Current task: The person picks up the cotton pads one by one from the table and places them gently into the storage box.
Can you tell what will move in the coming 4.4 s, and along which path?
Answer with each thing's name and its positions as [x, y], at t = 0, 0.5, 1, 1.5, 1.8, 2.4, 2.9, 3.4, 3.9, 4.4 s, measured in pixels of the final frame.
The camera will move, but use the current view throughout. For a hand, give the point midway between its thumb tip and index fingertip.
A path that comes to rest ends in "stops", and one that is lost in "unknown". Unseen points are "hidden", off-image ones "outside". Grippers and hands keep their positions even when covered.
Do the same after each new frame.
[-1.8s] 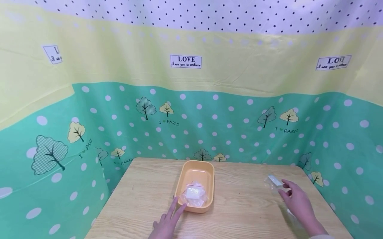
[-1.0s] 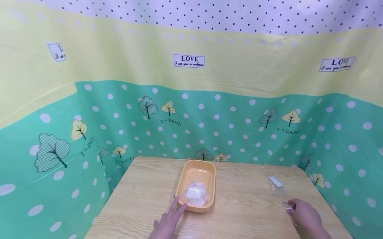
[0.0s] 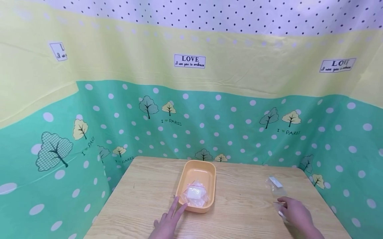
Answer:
white cotton pad in clear bag: [282, 212] [251, 196] [213, 178] [193, 190] stops
right hand: [279, 207] [247, 188] [210, 173] [191, 179] [192, 180] stops

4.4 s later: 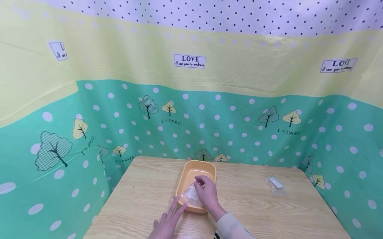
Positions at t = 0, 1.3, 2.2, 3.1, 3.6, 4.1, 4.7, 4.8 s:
white cotton pad in clear bag: [276, 183] [276, 183] [276, 183] [276, 183] [278, 181] [277, 182] [256, 180] [251, 178]
right hand: [192, 181] [226, 177] [258, 180] [265, 183] [276, 183] [279, 190] [259, 185] [253, 183]

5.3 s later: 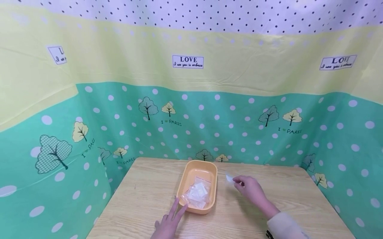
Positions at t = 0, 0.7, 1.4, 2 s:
white cotton pad in clear bag: [230, 179] [232, 198] [233, 197] [223, 178]
right hand: [233, 185] [235, 186] [238, 200] [225, 183]

